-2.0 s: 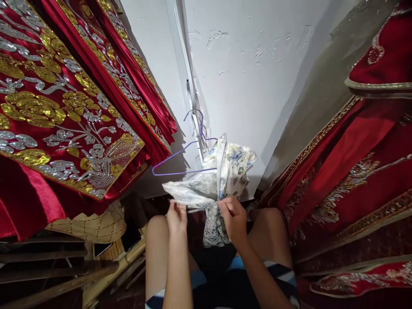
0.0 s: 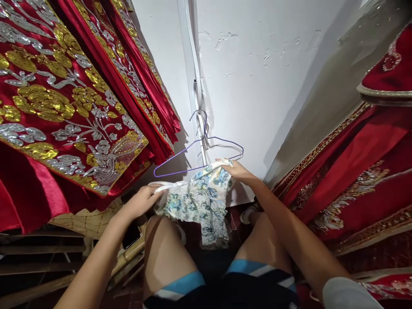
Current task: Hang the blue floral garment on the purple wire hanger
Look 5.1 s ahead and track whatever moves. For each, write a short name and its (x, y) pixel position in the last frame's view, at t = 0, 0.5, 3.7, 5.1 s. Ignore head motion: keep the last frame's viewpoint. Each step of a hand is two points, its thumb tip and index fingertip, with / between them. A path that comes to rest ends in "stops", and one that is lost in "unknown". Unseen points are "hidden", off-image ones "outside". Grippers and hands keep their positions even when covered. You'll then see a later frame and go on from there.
white and blue floral top: (201, 199) (196, 206) (190, 203) (196, 192)
left hand: (168, 191)/(170, 194) (171, 163)/(175, 161) (195, 226)/(192, 215) (210, 230)/(211, 237)
right hand: (221, 168)/(216, 165) (224, 179)/(221, 177) (209, 221)/(212, 224) (209, 162)/(208, 166)

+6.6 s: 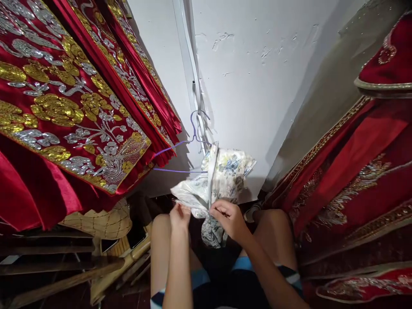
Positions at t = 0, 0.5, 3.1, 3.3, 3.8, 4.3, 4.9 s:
white and blue floral top: (216, 187) (223, 225) (212, 189) (215, 183) (175, 237) (207, 184) (192, 190)
purple wire hanger: (194, 151) (204, 151) (200, 146) (194, 138) (161, 201) (214, 137) (205, 151)
right hand: (211, 210)/(212, 215) (230, 195)/(212, 209) (262, 152)/(250, 155) (265, 133)/(248, 137) (220, 180)/(220, 185) (272, 151)/(265, 158) (210, 213)/(210, 216)

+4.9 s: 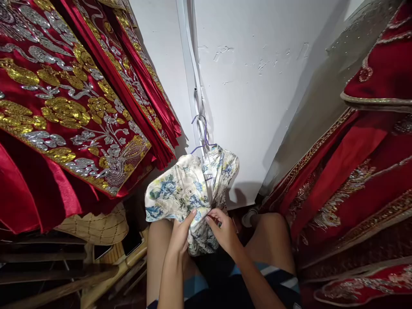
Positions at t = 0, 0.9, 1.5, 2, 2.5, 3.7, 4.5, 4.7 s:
white and blue floral top: (192, 193) (193, 194) (209, 185) (203, 186) (211, 188) (213, 191) (221, 235) (229, 225)
left hand: (194, 208)/(184, 197) (195, 223)/(181, 219) (214, 223)/(216, 225) (213, 220)/(213, 224) (209, 155)/(209, 160) (174, 186)/(179, 184) (222, 216)/(223, 206) (219, 243)/(218, 239)
right hand: (209, 216)/(209, 219) (218, 219)/(216, 222) (221, 202)/(220, 205) (219, 155)/(217, 156) (215, 162)/(213, 163) (216, 211)/(213, 215) (224, 232)/(224, 227) (228, 203)/(229, 200)

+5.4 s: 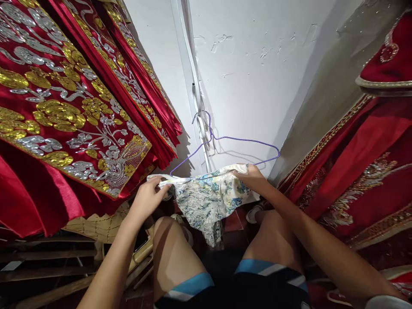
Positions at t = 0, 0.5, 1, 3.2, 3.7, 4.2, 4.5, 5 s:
white and blue floral top: (206, 199) (209, 201) (211, 205) (144, 199) (193, 200) (197, 205) stops
purple wire hanger: (216, 156) (217, 155) (215, 155) hidden hidden (200, 158) stops
left hand: (172, 185)/(167, 190) (168, 179)/(168, 183) (179, 167)/(183, 163) unknown
right hand: (232, 173)/(236, 176) (235, 179)/(239, 182) (240, 184)/(236, 179) (220, 240)/(206, 240) (229, 227)/(217, 231) (216, 230)/(224, 231) (222, 223)/(222, 226) (227, 224)/(227, 232)

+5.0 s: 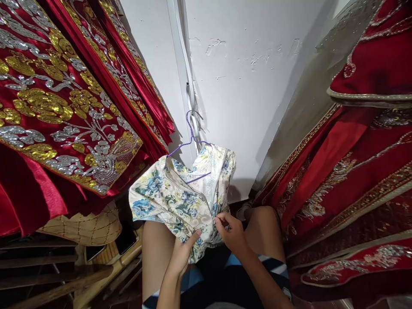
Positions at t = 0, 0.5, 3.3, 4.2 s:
white and blue floral top: (187, 202) (192, 183) (199, 204) (205, 182)
right hand: (217, 219)/(217, 227) (205, 221)/(203, 225) (211, 169)/(207, 164) (236, 152)/(237, 154)

